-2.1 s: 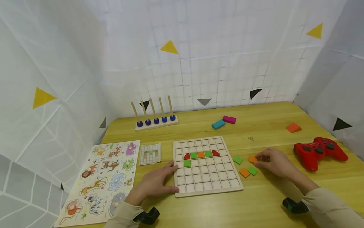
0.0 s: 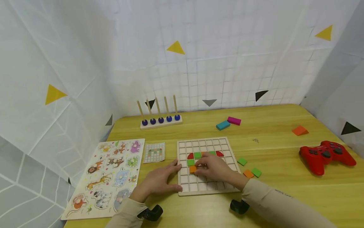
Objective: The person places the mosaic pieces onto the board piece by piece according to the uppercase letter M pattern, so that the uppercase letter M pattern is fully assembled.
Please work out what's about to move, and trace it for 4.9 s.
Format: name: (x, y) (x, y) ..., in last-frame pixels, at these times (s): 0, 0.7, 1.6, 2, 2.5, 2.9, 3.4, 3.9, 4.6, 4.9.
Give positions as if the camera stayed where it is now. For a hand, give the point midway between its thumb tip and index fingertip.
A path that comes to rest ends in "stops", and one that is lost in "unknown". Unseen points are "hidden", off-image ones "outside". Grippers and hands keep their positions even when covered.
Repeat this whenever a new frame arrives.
green square mosaic tile: (242, 161) (242, 161) (242, 161) (242, 161) (242, 159) (242, 159) (223, 155) (210, 159) (206, 161) (206, 161)
right hand: (199, 170) (198, 171) (219, 161) (244, 155) (247, 157) (247, 160) (229, 158) (215, 161) (212, 162) (212, 162)

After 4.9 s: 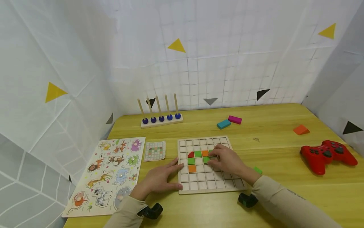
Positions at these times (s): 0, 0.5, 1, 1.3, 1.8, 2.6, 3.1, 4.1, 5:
green square mosaic tile: (258, 171) (258, 171) (257, 172) (259, 172) (248, 164) (228, 153) (223, 158) stops
orange square mosaic tile: (249, 173) (249, 173) (249, 173) (249, 173) (249, 173) (249, 173) (249, 173) (247, 172) (238, 168)
right hand: (212, 161) (224, 157) (258, 174) (261, 174) (252, 167) (234, 154) (228, 159) (248, 168) (244, 170)

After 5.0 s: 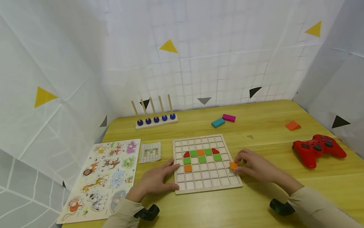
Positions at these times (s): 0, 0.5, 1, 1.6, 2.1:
orange square mosaic tile: (233, 165) (221, 164) stops
right hand: (239, 167) (226, 166) stops

